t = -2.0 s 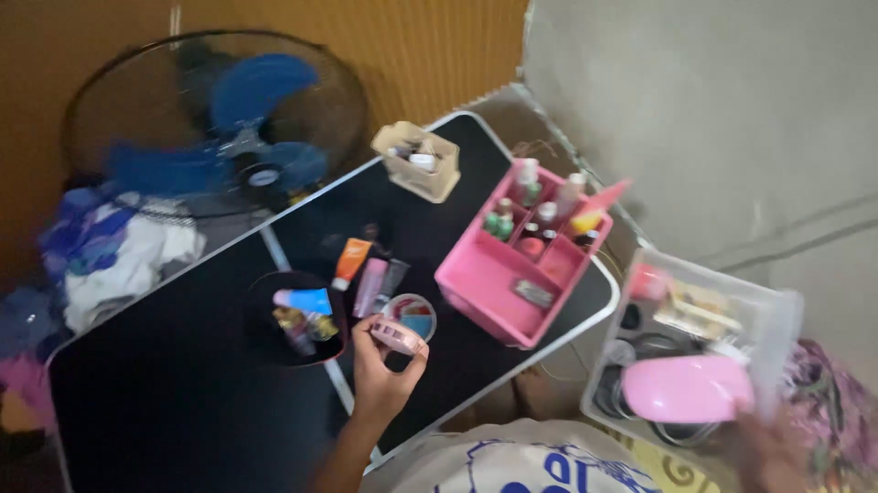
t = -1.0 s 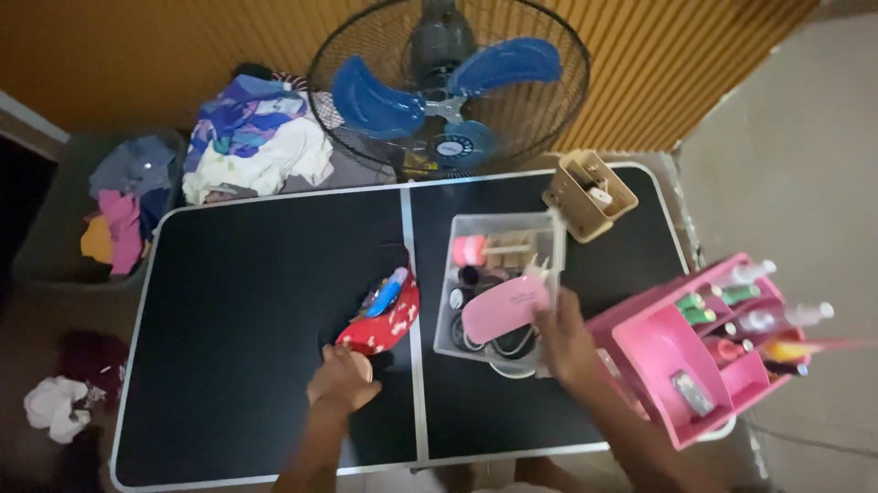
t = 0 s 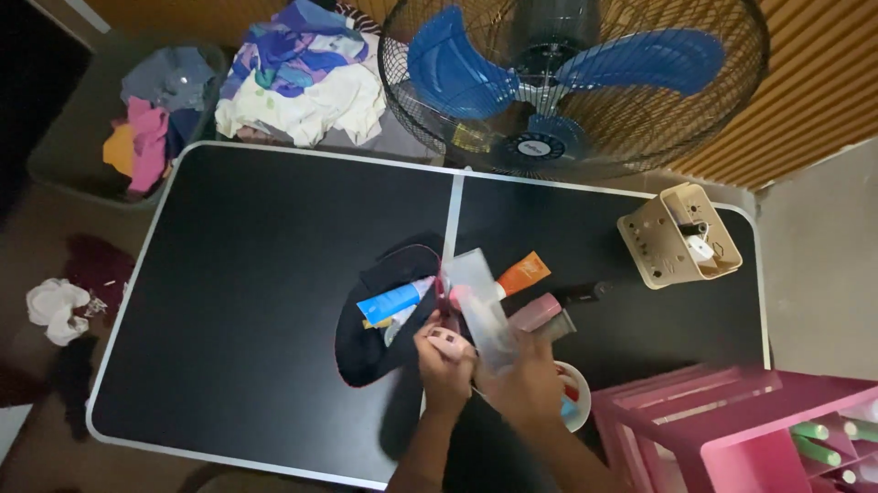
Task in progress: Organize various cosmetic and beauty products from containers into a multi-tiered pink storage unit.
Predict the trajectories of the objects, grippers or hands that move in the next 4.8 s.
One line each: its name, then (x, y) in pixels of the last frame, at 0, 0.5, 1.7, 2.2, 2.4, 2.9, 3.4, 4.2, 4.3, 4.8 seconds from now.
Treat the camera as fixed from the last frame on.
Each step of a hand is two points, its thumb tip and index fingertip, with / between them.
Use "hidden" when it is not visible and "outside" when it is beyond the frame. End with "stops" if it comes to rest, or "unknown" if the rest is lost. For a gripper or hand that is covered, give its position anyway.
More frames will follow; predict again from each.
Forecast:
clear plastic drawer: (477, 312) (471, 308) (519, 295) (559, 288) (551, 315) (433, 302) (375, 285) (400, 312) stops
round pink compact: (449, 344) hidden hidden (467, 326) (452, 327) stops
small pink jar: (458, 294) hidden hidden (468, 262) stops
left hand: (468, 347)/(438, 318) (473, 342)/(455, 316) (486, 343)/(457, 303) (478, 345)/(472, 320) (469, 382)/(473, 351) (373, 363)/(380, 349) (360, 349)/(357, 362) (693, 459)/(671, 444) outside/(759, 471) outside/(803, 467)
right hand: (478, 363)/(514, 328) (466, 361)/(506, 331) (519, 328)/(566, 310) (589, 341)/(624, 320) (603, 366)/(596, 348) (549, 412)/(544, 368) (600, 478)/(599, 436) outside outside outside

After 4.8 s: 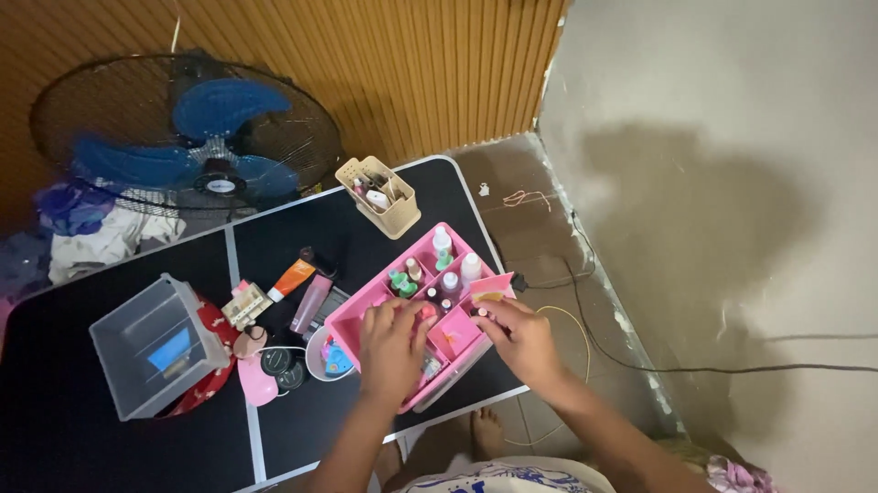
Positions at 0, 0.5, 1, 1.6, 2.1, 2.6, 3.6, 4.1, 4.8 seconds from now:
yellow nail polish bottle: (479, 314) (533, 307) hidden hidden hidden hidden hidden hidden hidden
small red-capped bottle: (427, 314) (381, 327) hidden hidden hidden hidden hidden hidden hidden
bunch of small green bottles: (403, 281) (403, 281) (403, 281) (408, 287) (412, 291) (411, 288) (343, 292) (284, 323) (302, 322)
bunch of small dark and clear bottles: (444, 290) (444, 290) (444, 290) (436, 298) (438, 294) (442, 286) (407, 294) (301, 303) (309, 301)
left hand: (430, 322)/(422, 306) (364, 309)/(368, 313) (416, 291)/(404, 253) (411, 279)/(404, 271) (408, 279)/(410, 268) (406, 276)/(403, 267) (335, 285)/(323, 277) (268, 309)/(271, 306) (318, 318)/(322, 315)
right hand: (476, 318)/(473, 303) (526, 273)/(529, 264) (462, 357)/(465, 260) (438, 317)/(446, 284) (426, 308)/(439, 279) (427, 302)/(432, 289) (406, 301)/(399, 280) (309, 305)/(313, 308) (325, 316)/(332, 316)

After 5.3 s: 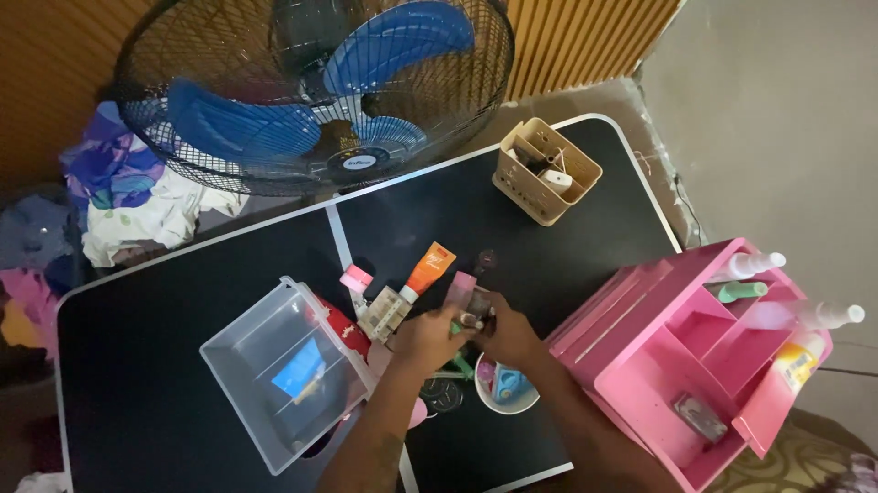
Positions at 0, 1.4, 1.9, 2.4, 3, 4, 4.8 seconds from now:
white spray bottle and green bottle pair: (745, 278) (745, 278) (724, 266) (698, 283) (425, 339) (444, 302) (443, 305)
translucent spray bottle: (809, 316) (775, 314) (845, 358) (795, 370) hidden (512, 300) (512, 312)
pink and yellow tube: (778, 390) (778, 390) (789, 397) (768, 392) (447, 295) (482, 314) (479, 317)
small silver rectangular item: (700, 418) (700, 418) (700, 418) (700, 418) (700, 418) (700, 418) (680, 413)
left hand: (467, 331)/(456, 319) (674, 325)/(674, 294) (715, 287)/(720, 274) (681, 292)/(683, 273) (429, 331)/(428, 321) (454, 319)/(452, 306) (570, 364)/(556, 333)
right hand: (469, 331)/(479, 298) (761, 321)/(779, 320) (843, 374)/(829, 336) (803, 404)/(770, 351) (440, 323)/(452, 313) (489, 341)/(503, 313) (671, 413)/(675, 398)

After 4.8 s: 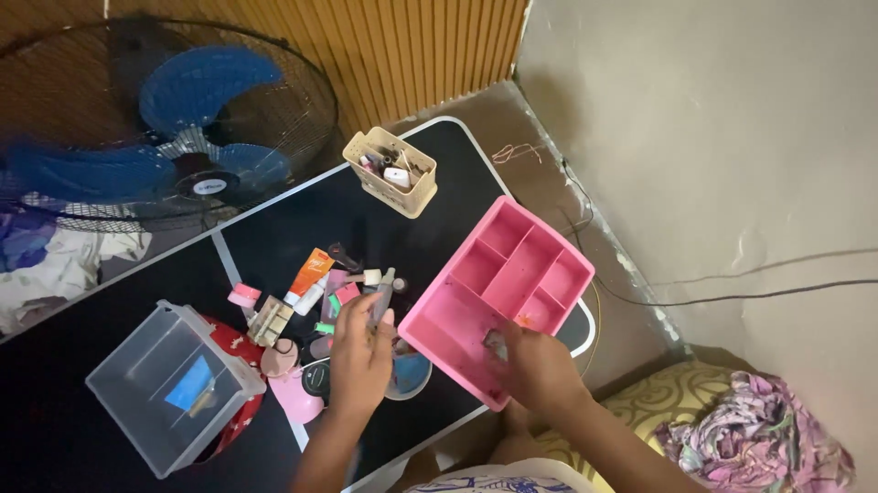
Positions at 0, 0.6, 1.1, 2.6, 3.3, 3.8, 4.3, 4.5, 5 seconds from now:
pink storage organizer: (497, 299) (497, 299) (497, 299) (495, 277) (492, 262) (495, 254) stops
empty clear plastic drawer: hidden hidden hidden (547, 329) (592, 337) (602, 335) (572, 324) (578, 321) (614, 333)
small silver rectangular item: (495, 344) (337, 350) hidden hidden hidden hidden hidden hidden hidden
left hand: (387, 317)/(381, 296) (338, 362)/(335, 342) (327, 341)/(320, 331) (429, 326)/(445, 341) (414, 301)/(430, 298) (423, 288)/(420, 301) (517, 288)/(489, 289) (521, 289)/(493, 292) (524, 284)/(498, 283)
right hand: (489, 346)/(499, 335) (329, 351)/(356, 341) (392, 308)/(393, 320) (546, 321)/(541, 317) (617, 335)/(623, 324) (629, 341)/(628, 314) (588, 314)/(609, 310) (601, 318)/(612, 318) (629, 324)/(636, 316)

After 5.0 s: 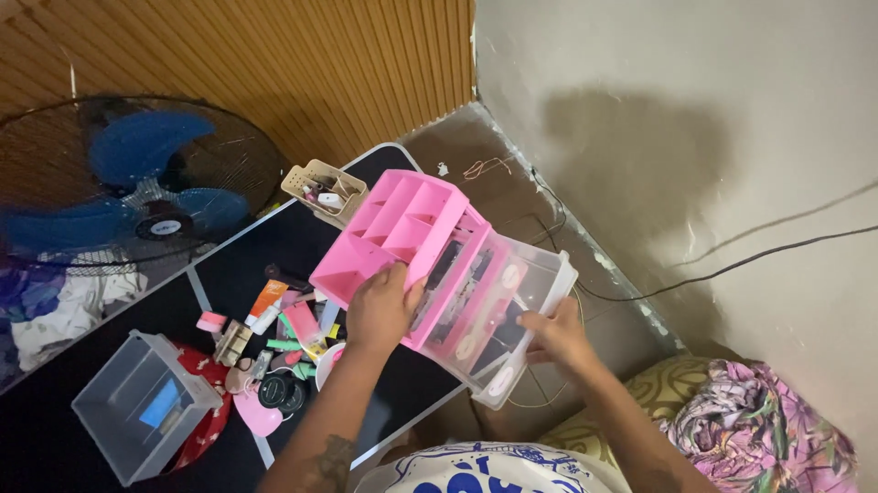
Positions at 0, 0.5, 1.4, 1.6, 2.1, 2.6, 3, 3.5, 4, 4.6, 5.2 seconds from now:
pink storage organizer: (398, 253) (415, 256) (394, 257) (404, 260) (404, 260) (404, 260) (404, 260) (402, 257) (383, 267) (390, 276) (413, 276)
empty clear plastic drawer: (499, 318) (512, 314) (538, 261) (419, 268) (240, 366) (263, 368) stops
clear drawer with packets and accessories: hidden hidden hidden hidden hidden hidden hidden hidden (455, 312) (469, 318) (500, 335)
left hand: (426, 283)/(402, 284) (458, 285)/(438, 289) (429, 337)/(418, 309) (356, 373)/(358, 331) (222, 443)/(247, 427) (251, 426)/(270, 421) (264, 414)/(257, 429) (443, 352)/(424, 319) (393, 328)/(381, 317) (402, 320)/(380, 315) (438, 323)/(409, 325)
right hand: (513, 308)/(539, 303) (517, 325)/(549, 299) (582, 274)/(590, 243) (452, 283)/(462, 256) (262, 359)/(267, 332) (270, 362)/(287, 325) (446, 277)/(448, 273) (499, 310)/(502, 305) (490, 316)/(484, 311) (460, 311)/(470, 312) (496, 331)/(508, 335)

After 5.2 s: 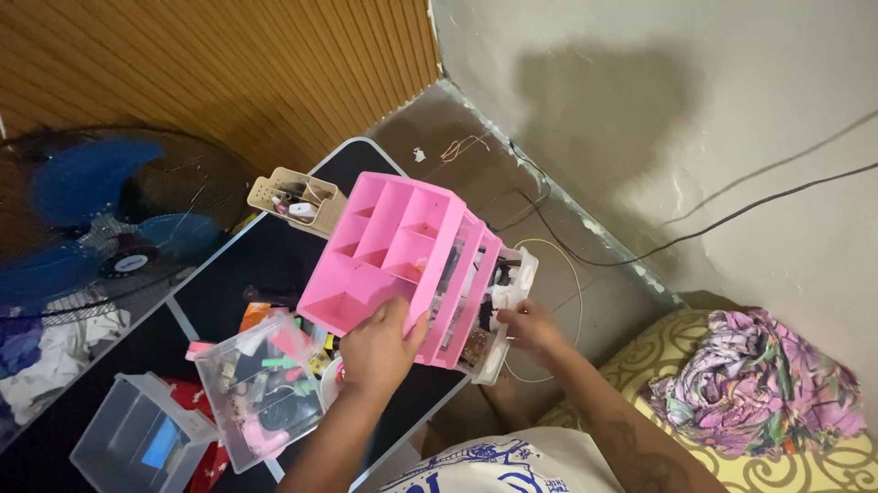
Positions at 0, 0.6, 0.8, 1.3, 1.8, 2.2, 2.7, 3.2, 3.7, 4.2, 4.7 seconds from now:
pink storage organizer: (398, 270) (387, 259) (395, 256) (402, 254) (414, 258) (409, 256) (388, 255) (410, 271) (394, 249) (378, 270) (378, 270)
clear drawer with packets and accessories: (497, 315) (496, 312) (505, 312) (514, 315) (518, 319) (520, 319) (542, 319) (575, 311) (599, 295) (521, 258) (253, 353)
left hand: (431, 315)/(401, 322) (425, 308)/(398, 316) (431, 304)/(408, 312) (430, 300)/(403, 305) (438, 299)/(413, 312) (434, 300)/(406, 307) (377, 305)/(350, 307) (373, 308)/(350, 315) (410, 310)/(391, 318) (426, 355)/(411, 341) outside
right hand: (492, 312)/(505, 313) (520, 313)/(524, 310) (525, 318)/(532, 318) (537, 322)/(539, 317) (543, 327)/(555, 314) (539, 331)/(554, 303) (577, 331)/(584, 291) (617, 326)/(613, 286) (664, 316)/(642, 279) (585, 272)/(561, 255) (293, 345)/(289, 313)

